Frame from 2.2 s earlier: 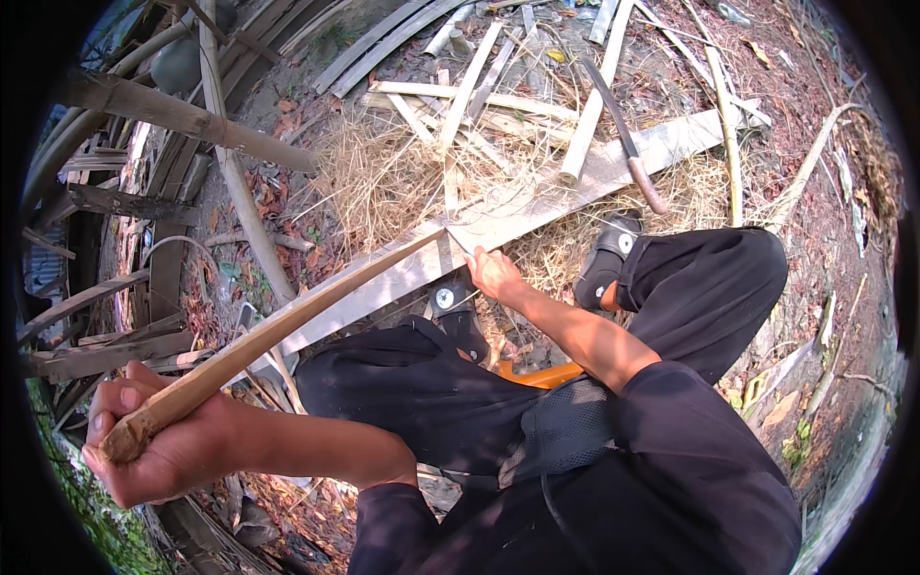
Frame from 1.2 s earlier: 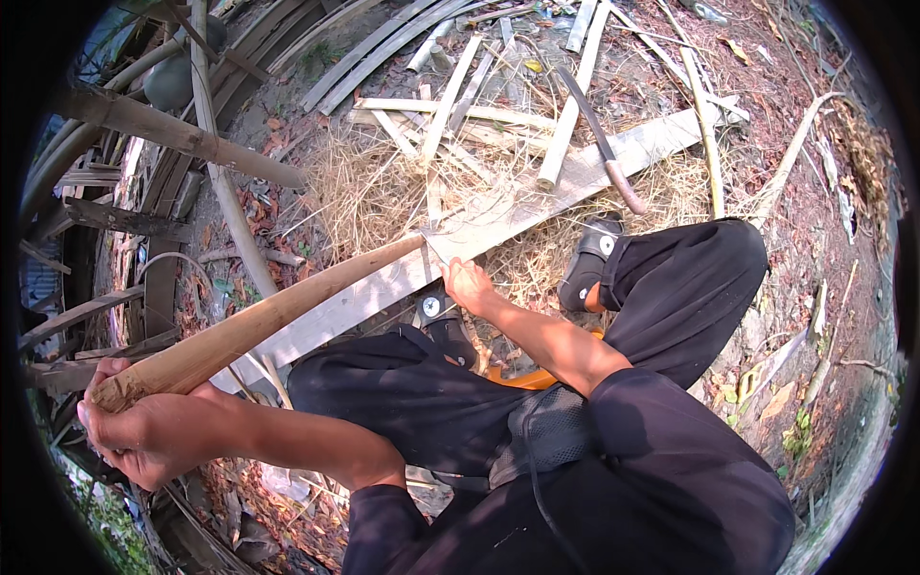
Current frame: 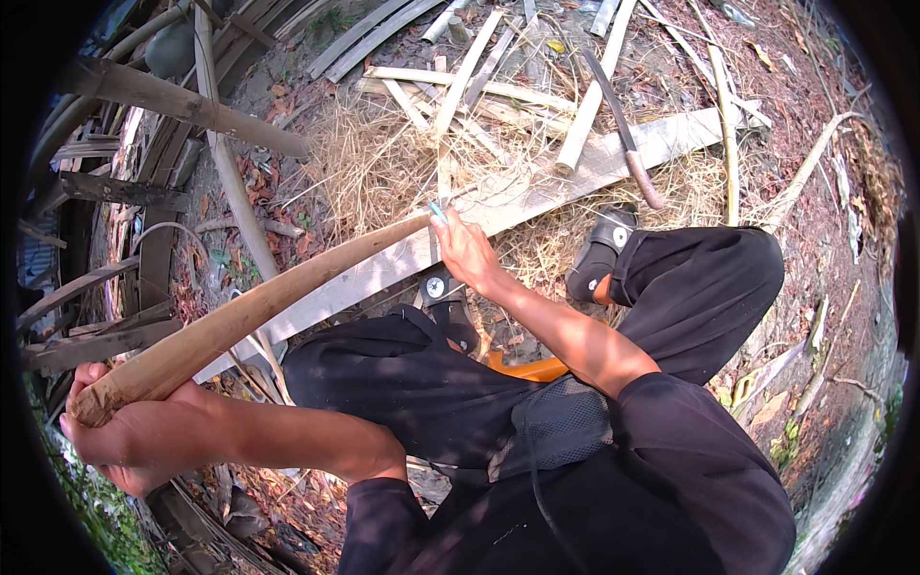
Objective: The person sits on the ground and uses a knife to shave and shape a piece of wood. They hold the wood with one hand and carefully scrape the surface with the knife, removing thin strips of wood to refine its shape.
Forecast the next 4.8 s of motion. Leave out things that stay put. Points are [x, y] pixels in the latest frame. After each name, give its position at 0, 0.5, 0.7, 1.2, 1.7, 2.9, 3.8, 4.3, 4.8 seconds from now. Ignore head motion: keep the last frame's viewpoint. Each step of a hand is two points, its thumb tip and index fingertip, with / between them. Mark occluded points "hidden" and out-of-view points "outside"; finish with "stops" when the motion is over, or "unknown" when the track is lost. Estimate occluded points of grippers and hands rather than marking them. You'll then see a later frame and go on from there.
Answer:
long bamboo strip: [256, 306] [225, 332] [214, 340] [231, 334] [234, 330] [252, 319] [246, 310] [249, 327] [239, 319]
small blue-handled knife: [437, 210] [385, 238] [328, 303] [391, 273] [381, 267] [416, 251] [431, 234] [445, 238] [447, 218]
left hand: [76, 409]/[86, 378] [69, 436]/[89, 393] unknown
right hand: [443, 249]/[451, 234] [405, 255]/[415, 250] [356, 330]/[368, 313] [398, 300]/[415, 295] [399, 292]/[423, 296] [428, 264]/[440, 272] [438, 263]/[442, 249] [459, 250]/[452, 237] [448, 234]/[456, 229]

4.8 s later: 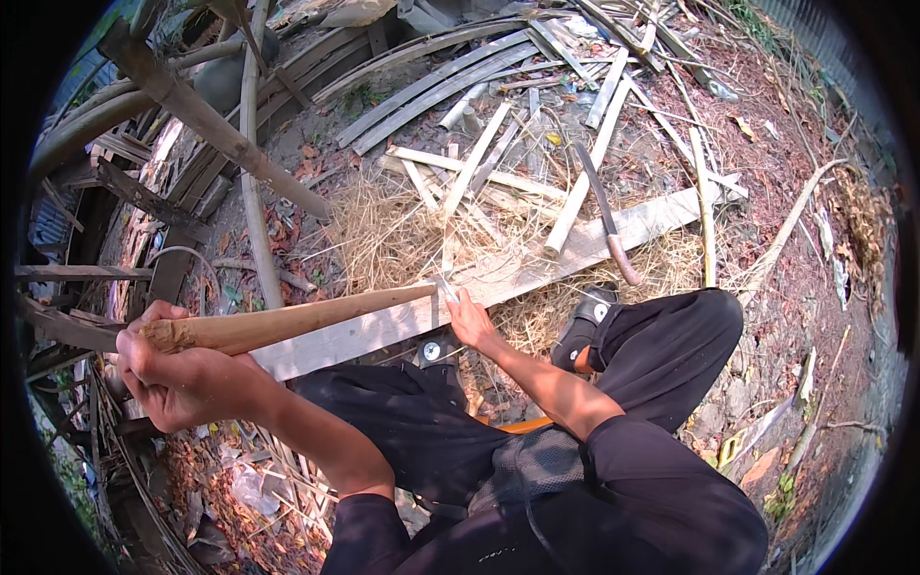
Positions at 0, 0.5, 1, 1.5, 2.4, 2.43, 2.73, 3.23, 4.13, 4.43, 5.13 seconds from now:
long bamboo strip: [293, 319] [294, 319] [286, 320] [293, 319] [297, 316] [297, 314] [292, 314] [288, 324] [304, 337] [295, 329] [294, 337]
small blue-handled knife: [448, 289] [440, 300] [459, 310] [449, 301] [449, 301] [450, 298] [448, 287] [450, 307] [453, 316] [449, 307] [448, 304]
left hand: [118, 338]/[150, 320] [135, 337]/[148, 315] [116, 343]/[136, 324] [111, 349]/[138, 328] [112, 330]/[130, 313] [112, 327]/[129, 309] [109, 333]/[128, 313] [111, 354]/[133, 331] [112, 380]/[138, 365] [112, 373]/[137, 363] [118, 389]/[133, 386]
right hand: [448, 302]/[456, 299] [448, 312]/[457, 314] [461, 321]/[471, 328] [452, 312]/[461, 318] [451, 308]/[461, 313] [450, 307]/[461, 314] [444, 307]/[450, 304] [450, 319]/[459, 320] [453, 320]/[461, 322] [454, 326]/[456, 315] [449, 315]/[458, 316]

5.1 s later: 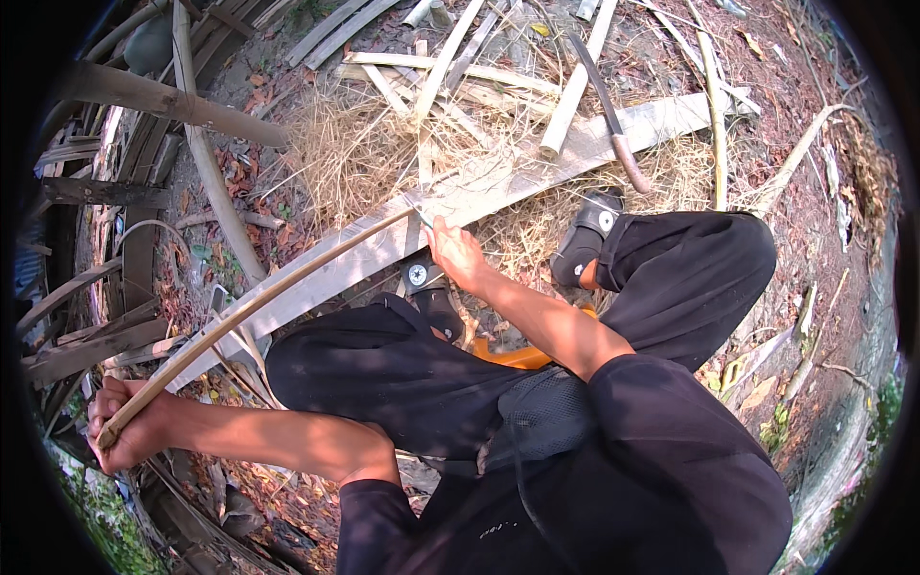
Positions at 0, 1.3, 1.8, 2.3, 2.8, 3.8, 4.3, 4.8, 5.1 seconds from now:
long bamboo strip: [252, 305] [260, 314] [256, 309] [251, 317] [237, 321] [251, 302] [248, 299] [177, 361] [181, 385]
small blue-handled knife: [427, 223] [459, 233] [434, 231] [443, 237] [444, 224] [434, 238] [442, 231] [388, 193] [185, 474]
left hand: [97, 438]/[107, 427] [106, 452]/[124, 446] [108, 438]/[129, 442] [102, 454]/[113, 439] [86, 436]/[104, 421] unknown
right hand: [429, 235]/[440, 235] [464, 249]/[478, 245] [440, 246]/[452, 246] [450, 250]/[463, 248] [449, 245]/[456, 236] [441, 247]/[450, 244] [437, 242]/[448, 242] [410, 237]/[416, 227] [291, 540]/[291, 499]

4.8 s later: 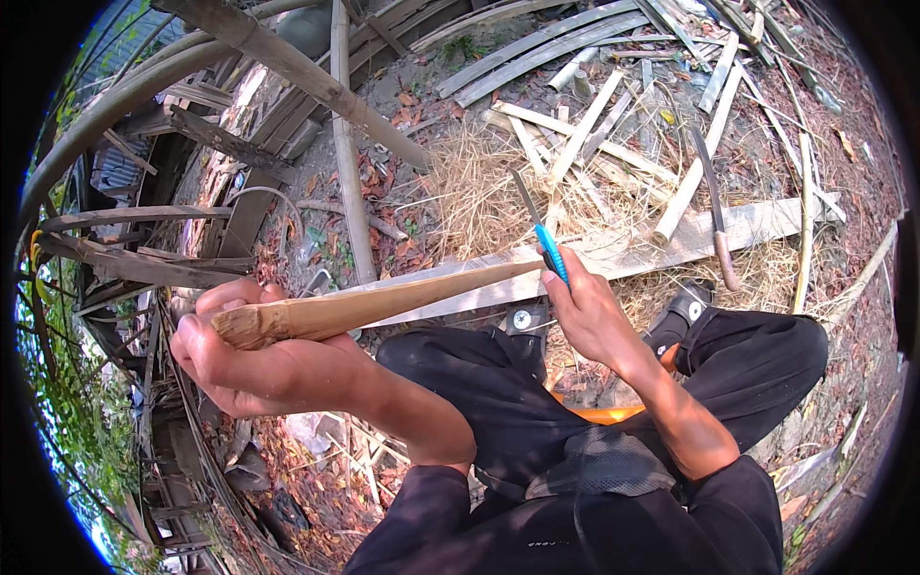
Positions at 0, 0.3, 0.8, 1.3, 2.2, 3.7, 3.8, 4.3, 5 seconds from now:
long bamboo strip: [377, 302] [409, 317] [429, 334] [430, 313] [487, 347] [532, 368] [515, 379] [495, 335] [499, 356]
small blue-handled knife: [545, 239] [380, 384] [400, 364] [473, 337] [547, 280] [584, 336] [575, 332] [590, 326] [615, 322]
left hand: [184, 320]/[221, 309] [197, 322]/[235, 321] [209, 339]/[258, 347] [261, 285]/[311, 276] [294, 340]/[322, 304] [321, 431]/[338, 362] [310, 415]/[328, 352] [261, 390]/[251, 318] [246, 404]/[259, 340]
right hand: [555, 279]/[558, 273] [444, 463]/[466, 427] [462, 431]/[487, 406] [520, 437]/[545, 396] [559, 380]/[581, 362] [575, 364]/[589, 366] [585, 351]/[595, 356] [576, 334]/[586, 343] [614, 327]/[622, 338]

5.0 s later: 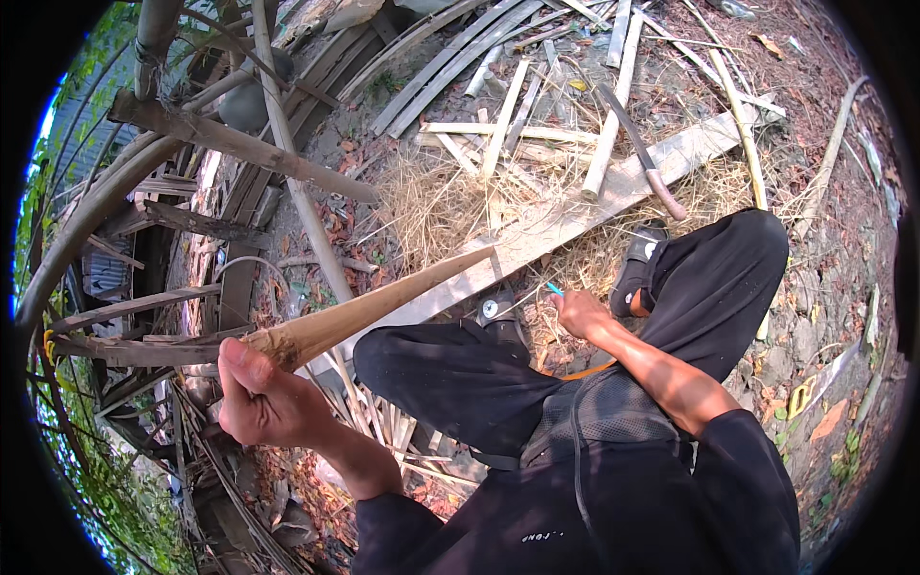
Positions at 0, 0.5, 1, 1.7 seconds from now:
long bamboo strip: [371, 306] [352, 317] [356, 307] [382, 319]
small blue-handled knife: [552, 287] [462, 279] [451, 285] [523, 274]
left hand: [223, 339]/[235, 324] [213, 335]/[223, 318] [204, 360]/[201, 349] [247, 382]/[261, 358]
right hand: [550, 292]/[566, 300] [472, 293]/[484, 289] [464, 296]/[473, 291] [528, 290]/[541, 292]

